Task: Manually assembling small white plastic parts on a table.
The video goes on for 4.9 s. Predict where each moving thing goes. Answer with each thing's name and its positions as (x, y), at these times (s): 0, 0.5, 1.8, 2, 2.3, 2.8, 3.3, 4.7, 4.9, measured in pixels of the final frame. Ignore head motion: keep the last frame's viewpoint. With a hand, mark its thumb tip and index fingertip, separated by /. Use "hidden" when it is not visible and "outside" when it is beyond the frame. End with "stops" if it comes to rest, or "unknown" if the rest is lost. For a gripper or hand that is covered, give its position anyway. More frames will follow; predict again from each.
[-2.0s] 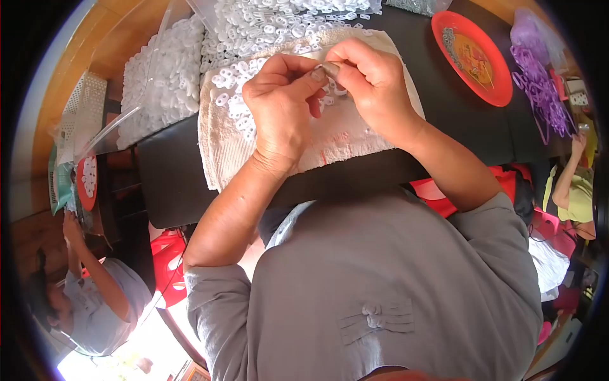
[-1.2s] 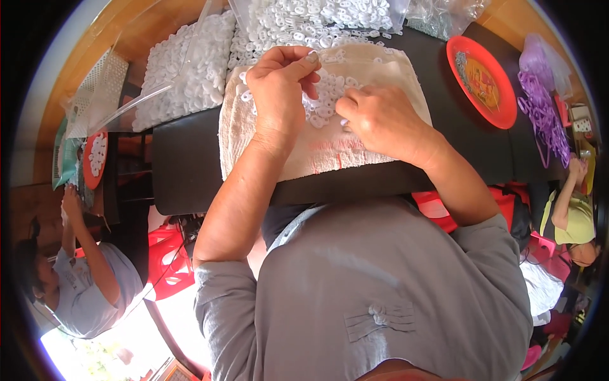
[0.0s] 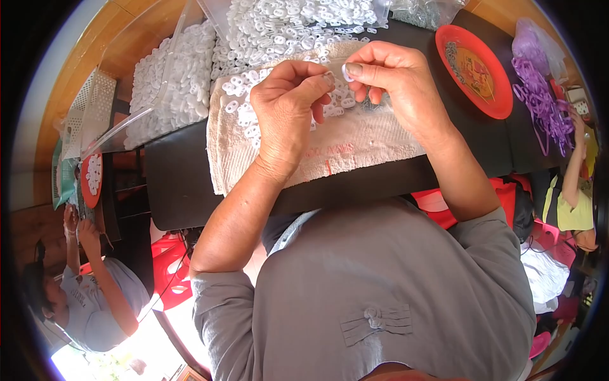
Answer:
white plastic oval base piece: (328, 74) (328, 77) (344, 86) (346, 88) (342, 94) (339, 89) (193, 39) hidden hidden
white plastic oval cover piece: (347, 72) (345, 70) (346, 77) (346, 80) (341, 90) (338, 86) (194, 37) hidden hidden
left hand: (325, 76)/(323, 74) (326, 78)/(324, 75) (349, 97)/(342, 73) (352, 99)/(345, 75) (352, 104)/(340, 88) (355, 100)/(342, 86) (187, 42)/(180, 34) (321, 80)/(325, 84) (320, 79)/(328, 85)
right hand: (351, 68)/(348, 73) (349, 70)/(347, 73) (355, 70)/(351, 82) (355, 72)/(352, 88) (349, 81)/(352, 99) (352, 81)/(348, 98) (375, 47)/(367, 62) (338, 86)/(334, 76) (339, 82)/(338, 77)

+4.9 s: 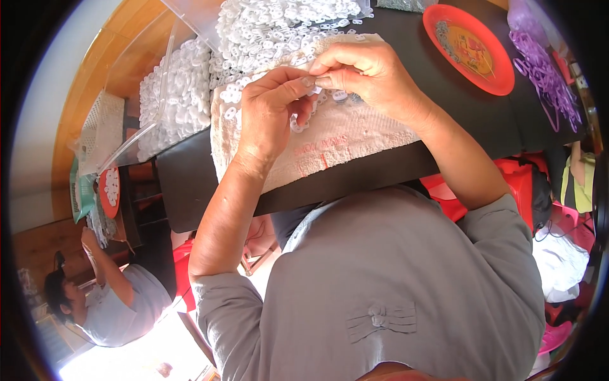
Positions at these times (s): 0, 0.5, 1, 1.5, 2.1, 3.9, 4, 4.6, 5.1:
white plastic oval base piece: hidden (324, 94) (326, 85) (329, 121) stops
white plastic oval base piece: hidden hidden hidden (320, 86) hidden (309, 83) (309, 82) (306, 83) (283, 76)
left hand: (305, 77)/(314, 82) (316, 87)/(317, 86) (322, 104)/(316, 91) (320, 91)/(319, 90) (322, 97)/(314, 90) (306, 86)/(305, 87) (306, 85)/(305, 85) (305, 82)/(305, 86) (280, 77)/(281, 78)
right hand: (323, 78)/(322, 73) (323, 80)/(323, 84) (330, 74)/(325, 74) (327, 79)/(322, 77) (326, 77)/(321, 75) (320, 84)/(318, 85) (322, 82)/(320, 83) (319, 84)/(316, 84) (354, 72)/(351, 67)

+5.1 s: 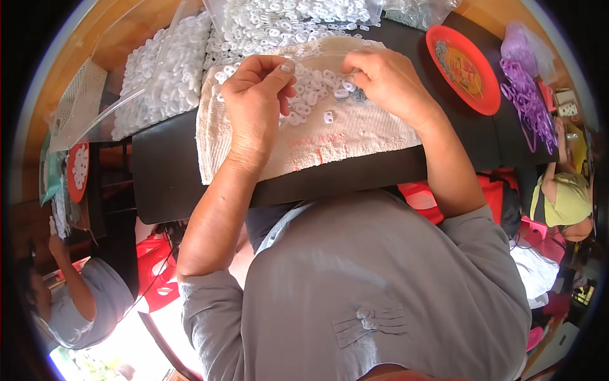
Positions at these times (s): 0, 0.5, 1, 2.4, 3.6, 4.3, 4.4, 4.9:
white plastic oval base piece: (290, 64) (298, 66) (301, 70) (332, 48) (342, 64) (348, 75) (346, 76) (328, 61)
white plastic oval cover piece: hidden hidden hidden (351, 42) (346, 56) (348, 69) (346, 72) (327, 57)
left hand: (287, 64)/(287, 66) (296, 67)/(295, 68) (299, 70)/(298, 72) (327, 49)/(327, 53) (354, 72)/(343, 51) (367, 84)/(348, 63) (367, 87)/(347, 66) (337, 67)/(321, 58)
right hand: (356, 74)/(354, 69) (361, 62)/(360, 57) (368, 64)/(372, 62) (356, 40)/(350, 40) (353, 48)/(352, 62) (349, 64)/(355, 82) (350, 67)/(354, 85) (339, 55)/(341, 77)

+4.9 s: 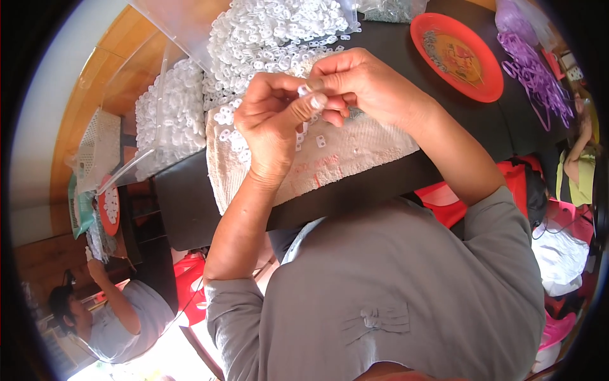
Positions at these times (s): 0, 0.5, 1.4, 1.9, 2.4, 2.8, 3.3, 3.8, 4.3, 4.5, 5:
white plastic oval base piece: (321, 141) (321, 141) (321, 141) (321, 141) (312, 113) (304, 88) (303, 91) (303, 93) (299, 100) (301, 98) (306, 97)
left hand: (315, 97)/(297, 92) (125, 101)/(118, 100) (316, 100)/(316, 104) (300, 96)/(310, 102) (319, 144)/(319, 137) (302, 90)/(308, 91) (301, 93)/(305, 89) (301, 96)/(300, 92) (301, 104)/(297, 102) (298, 100)/(295, 99) (303, 99)/(304, 99)
right hand: (314, 85)/(322, 104) (330, 48)/(344, 61) (331, 80)/(334, 78) (320, 94)/(324, 88) (321, 88)/(318, 86) (322, 83)/(319, 82) (318, 85)/(319, 89) (318, 88)/(319, 91) (312, 97)/(311, 101) (314, 91)/(314, 97) (322, 89)/(322, 93)

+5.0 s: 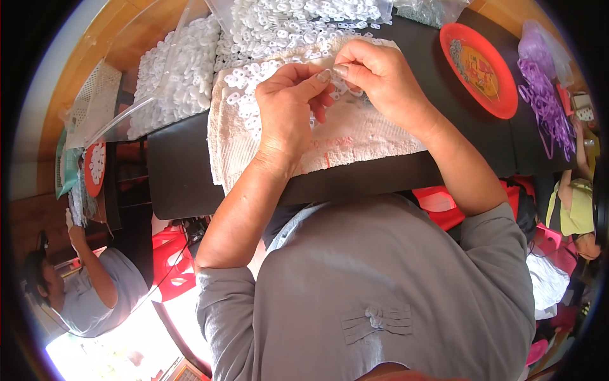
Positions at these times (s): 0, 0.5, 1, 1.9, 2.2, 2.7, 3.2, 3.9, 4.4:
white plastic oval base piece: (326, 72) (307, 66) (320, 68) (319, 70) (320, 71) (322, 73) (326, 74) (327, 74) (337, 80)
left hand: (323, 74)/(323, 74) (304, 67)/(307, 68) (314, 69)/(316, 71) (314, 70)/(315, 72) (316, 73)/(316, 74) (316, 74)/(317, 73) (320, 75)/(322, 76) (322, 75)/(323, 77) (344, 87)/(334, 66)
right hand: (344, 68)/(344, 73) (370, 53)/(376, 53) (363, 73)/(363, 70) (358, 73)/(359, 71) (372, 73)/(365, 68) (373, 71)/(367, 66) (349, 62)/(341, 62) (342, 67)/(336, 67) (347, 67)/(346, 77)

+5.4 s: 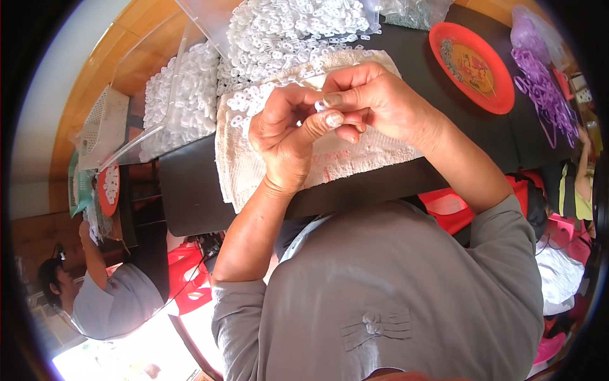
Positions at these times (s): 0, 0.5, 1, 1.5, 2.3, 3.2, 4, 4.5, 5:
white plastic oval base piece: (321, 108) (233, 88) hidden hidden hidden hidden hidden hidden hidden
white plastic oval cover piece: (320, 105) (234, 86) hidden hidden hidden hidden hidden hidden hidden
left hand: (334, 115)/(319, 101) (234, 92)/(223, 79) (269, 89)/(267, 78) (337, 119)/(335, 118) (336, 76)/(339, 77) (329, 72)/(331, 73) (331, 92)/(332, 88) (329, 96)/(330, 91) (326, 75)/(329, 75)
right hand: (327, 96)/(330, 111) (343, 56)/(343, 69) (355, 44)/(373, 63) (343, 51)/(362, 65) (351, 71)/(355, 79) (360, 70)/(356, 64) (351, 59)/(351, 56) (348, 62)/(349, 58) (346, 66)/(346, 66)

